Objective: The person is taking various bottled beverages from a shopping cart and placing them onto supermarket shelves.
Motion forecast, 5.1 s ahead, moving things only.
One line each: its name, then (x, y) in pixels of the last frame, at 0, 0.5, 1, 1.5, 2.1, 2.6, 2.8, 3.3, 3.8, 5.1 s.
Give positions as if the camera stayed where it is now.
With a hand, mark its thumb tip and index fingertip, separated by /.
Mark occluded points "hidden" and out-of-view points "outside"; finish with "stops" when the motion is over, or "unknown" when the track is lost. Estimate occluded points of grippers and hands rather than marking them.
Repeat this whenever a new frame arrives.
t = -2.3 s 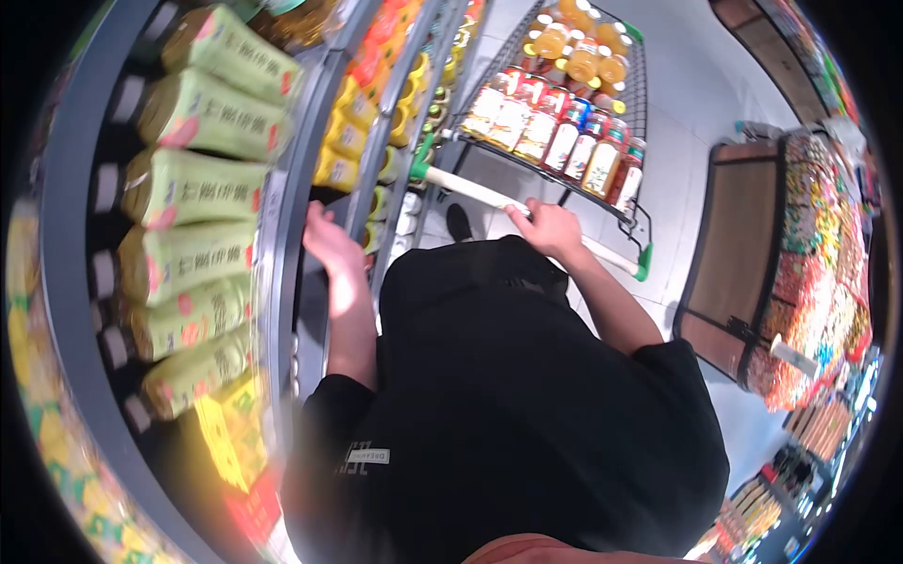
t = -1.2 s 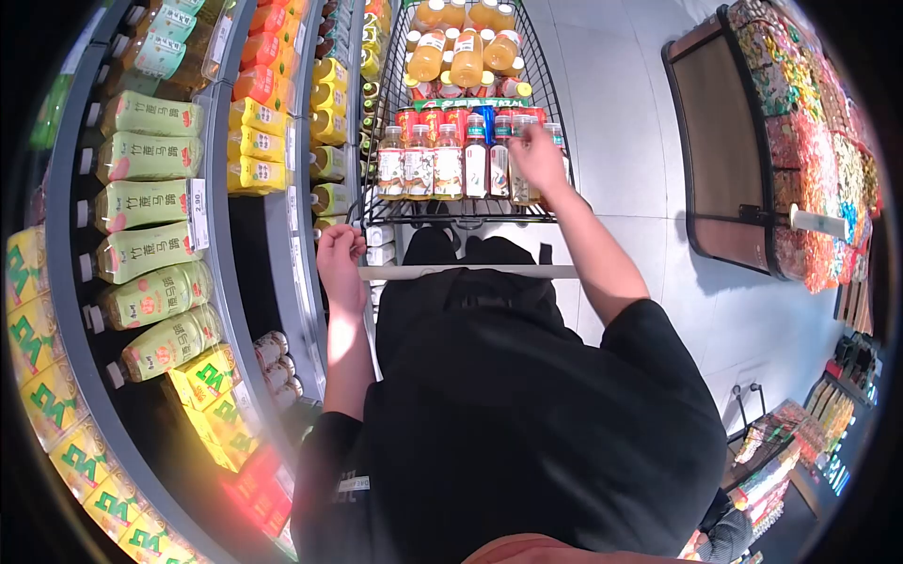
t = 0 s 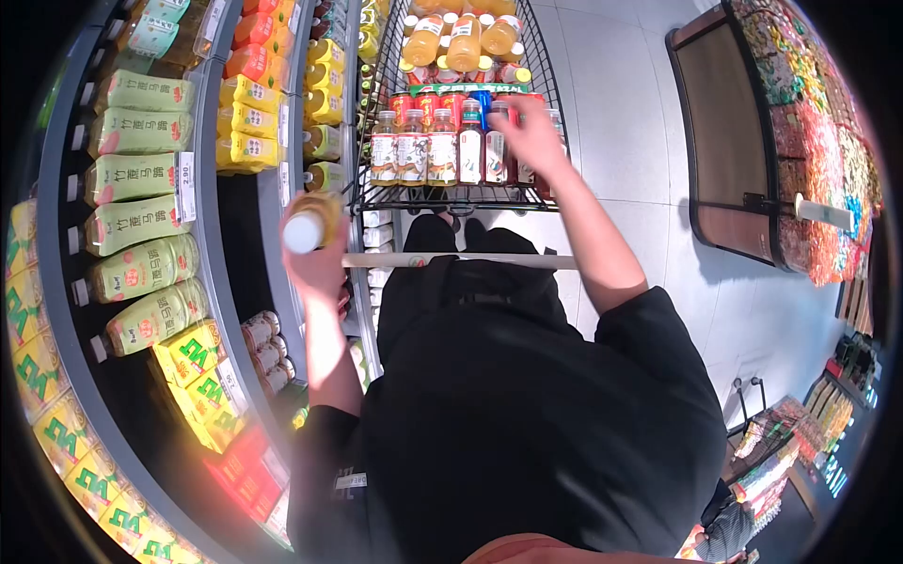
amber tea bottle: (310, 226) (253, 205) (255, 181) stops
dark red drink bottle: (555, 148) (552, 156) (535, 157) (461, 162) (407, 182) (314, 235) (285, 246) (260, 224) (259, 214) (256, 216)
dark red drink bottle: (523, 166) (523, 166) (523, 166) (523, 166) (523, 166) (523, 152) (521, 148) (516, 144) (502, 135) (283, 281)
left hand: (347, 220)/(310, 197) (274, 201)/(247, 197) (271, 177)/(247, 175) (324, 190)/(303, 189) (422, 212)/(396, 182) (332, 249)/(292, 216) (298, 251)/(253, 230) (275, 226)/(266, 222) (271, 212)/(252, 210) (293, 280)/(258, 270)
right hand: (492, 120)/(505, 103) (529, 131)/(550, 124) (512, 149)/(528, 131) (466, 136)/(466, 110) (389, 154)/(420, 140) (509, 126)/(526, 119) (508, 125)/(534, 119) (507, 135)/(515, 117) (502, 122)/(510, 101) (481, 138)/(503, 126)

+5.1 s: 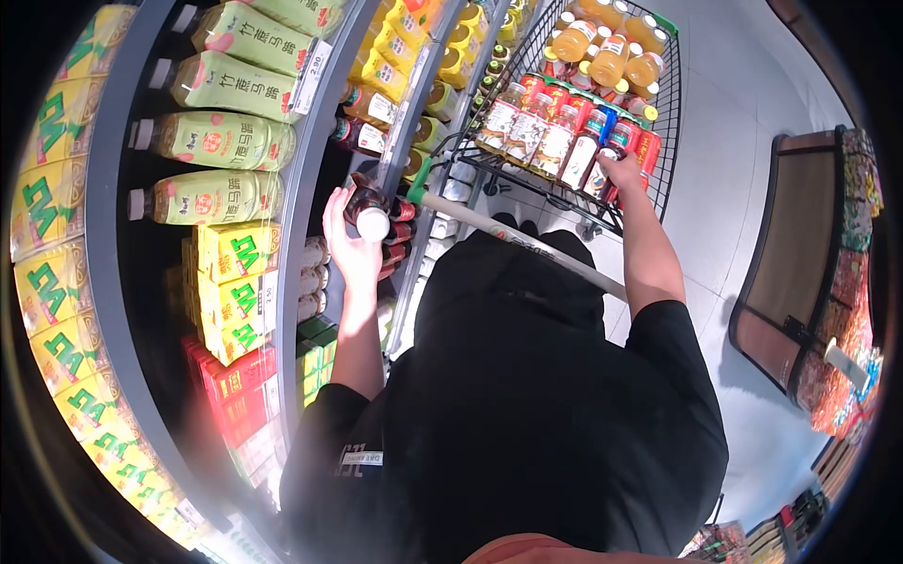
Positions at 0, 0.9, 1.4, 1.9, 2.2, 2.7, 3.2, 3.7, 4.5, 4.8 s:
dark red drink bottle: (368, 211) (352, 166) (345, 167) stops
dark red drink bottle: (601, 172) (636, 168) (580, 165) (485, 203) (399, 230) (340, 220) (344, 199) (343, 199) (332, 203) (332, 203)
dark red drink bottle: (581, 155) (581, 155) (581, 155) (581, 155) (578, 161) (579, 159) (595, 145) (516, 157) (375, 254) (349, 265)
left hand: (378, 214)/(347, 190) (365, 168)/(350, 160) (399, 195)/(380, 196) (495, 244)/(484, 200) (413, 236)/(378, 205) (362, 223)/(338, 216) (362, 205)/(355, 200) (363, 207)/(354, 202) (400, 259)/(367, 231) (356, 264)/(325, 247)
right hand: (596, 156)/(618, 153) (622, 180)/(644, 152) (572, 178)/(582, 145) (557, 158)/(549, 132) (580, 138)/(590, 136) (572, 144)/(587, 140) (591, 140)/(602, 128) (522, 147)/(525, 127) (394, 243)/(377, 201) (461, 204)/(459, 187)

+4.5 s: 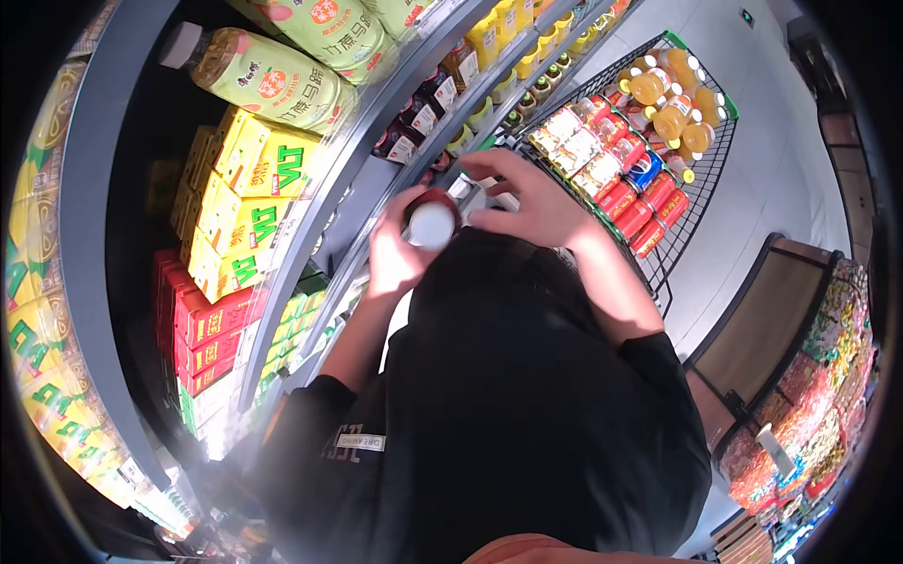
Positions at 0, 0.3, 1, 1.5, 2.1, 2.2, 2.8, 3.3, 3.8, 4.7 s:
shopping cart with green trim: (618, 162) (618, 162) (618, 181) (610, 190) (581, 244) (576, 255) (578, 235) stops
dark red drink bottle: (432, 219) (383, 218) (371, 173) (383, 139) stops
yellow drink bottle with white label: (598, 172) (598, 172) (598, 172) (598, 172) (598, 172) (598, 172) (573, 202) (573, 210) (491, 248) (381, 307)
yellow drink bottle with white label: (576, 151) (576, 151) (576, 151) (576, 151) (576, 151) (576, 151) (576, 151) (576, 151) (576, 151) (535, 169)
left hand: (452, 232)/(426, 190) (386, 217)/(360, 188) (393, 182)/(382, 176) (383, 250)/(365, 227) (392, 348)/(391, 329) (389, 350)/(388, 331) (377, 343)/(376, 325) (430, 331)/(429, 309) (493, 349)/(488, 295) (378, 375)/(358, 339)
right hand: (474, 219)/(465, 166) (532, 200)/(532, 182) (547, 263)/(560, 248) (543, 268)/(558, 264) (504, 327)/(530, 321) (497, 338)/(521, 332) (561, 225)/(574, 228) (560, 235)/(581, 221) (501, 314)/(500, 279) (480, 247)/(505, 206)

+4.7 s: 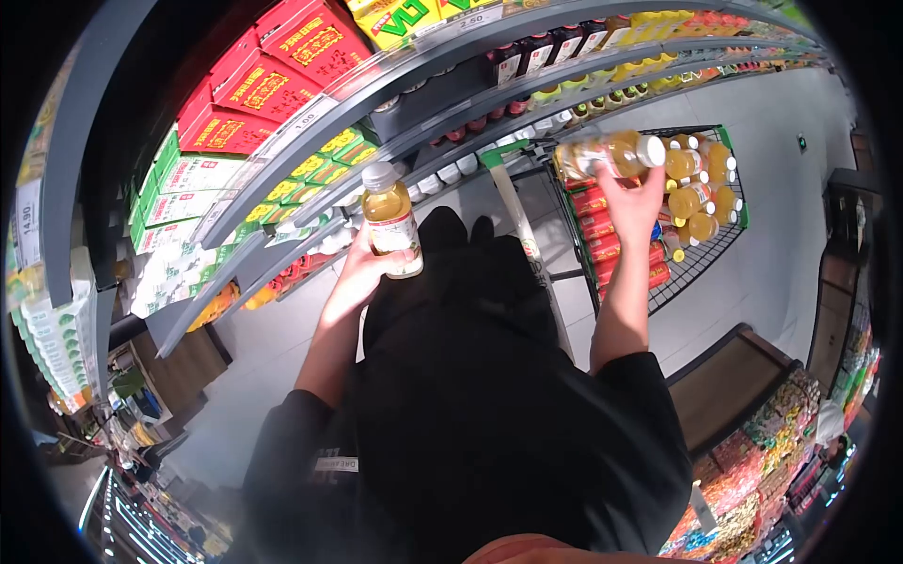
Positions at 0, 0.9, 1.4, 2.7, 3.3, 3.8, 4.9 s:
yellow drink bottle with white label: (391, 221) (382, 255) (393, 228) (387, 124) stops
yellow drink bottle with white label: (607, 157) (407, 110) (388, 120) (416, 102) stops
yellow drink bottle with white label: (587, 154) (587, 154) (587, 154) (587, 154) (587, 154) (573, 166) (447, 87)
left hand: (411, 258)/(400, 211) (385, 292)/(361, 254) (401, 268)/(378, 226) (372, 115)/(361, 108) (373, 112)/(365, 115) (403, 89)/(395, 83) (406, 89)/(393, 76)
right hand: (600, 163)/(629, 144) (391, 130)/(391, 92) (388, 126)/(397, 92) (409, 117)/(416, 84) (567, 120)/(567, 113) (588, 147)/(598, 163) (456, 106)/(457, 66)

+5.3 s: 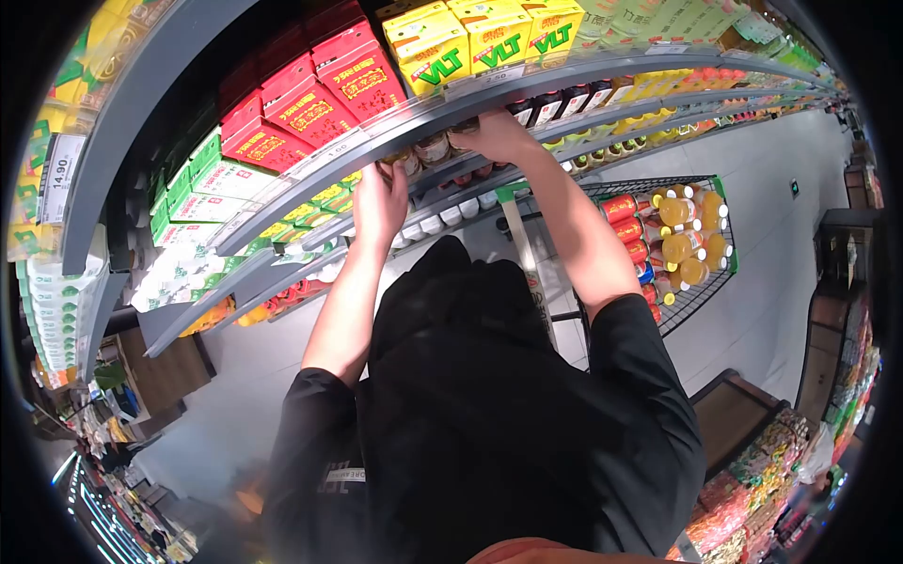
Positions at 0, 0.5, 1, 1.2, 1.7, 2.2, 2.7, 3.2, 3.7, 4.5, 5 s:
shopping cart with green trim: (628, 257) (628, 257) (628, 257) (628, 257) (628, 271) (640, 278) (655, 266) (665, 259) (674, 243) (668, 209) (668, 204)
left hand: (399, 164)/(384, 158) (397, 140)/(393, 127) (405, 159)/(400, 158) (434, 195)/(433, 187) (554, 218)/(554, 215) (571, 221)/(556, 220) (595, 212)/(582, 210) (614, 199)/(602, 197) (628, 195)/(615, 194) (643, 185)/(635, 185) (679, 63)/(674, 54)
right hand: (452, 135)/(461, 102) (448, 120)/(458, 94) (459, 130)/(469, 104) (515, 181)/(528, 169) (582, 372)/(574, 383) (595, 374)/(590, 380) (628, 361)/(622, 369) (655, 339)/(651, 347) (680, 324)/(677, 331) (691, 297)/(687, 306) (698, 94)/(697, 77)

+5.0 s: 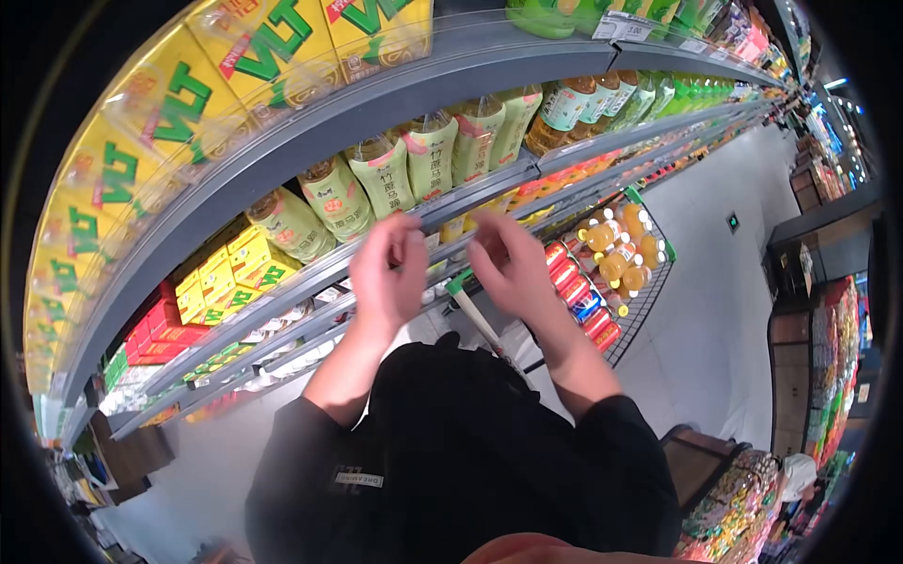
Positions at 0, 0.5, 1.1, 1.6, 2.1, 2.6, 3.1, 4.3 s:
large pale green drink bottle: (430, 155) (432, 168) (611, 278) (542, 274) (527, 262) stops
large pale green drink bottle: (382, 172) (385, 184) (394, 203) (399, 321) (392, 354) (523, 306) (563, 280) hidden
large pale green drink bottle: (477, 138) (477, 138) (477, 138) (477, 138) (477, 138) (477, 138) (477, 138) (565, 260)
left hand: (415, 233)/(409, 220) (386, 139)/(350, 136) (390, 206)/(363, 191) (350, 340)/(329, 310) (364, 362)/(340, 343) (535, 300)/(531, 275) (449, 166)/(403, 136) (534, 288)/(510, 210)
right hand: (471, 250)/(476, 219) (407, 133)/(439, 127) (665, 265)/(659, 236) (578, 255)/(572, 258) (553, 255)/(548, 256) (524, 343)/(525, 291) (565, 277)/(566, 276) (582, 286)/(584, 266)

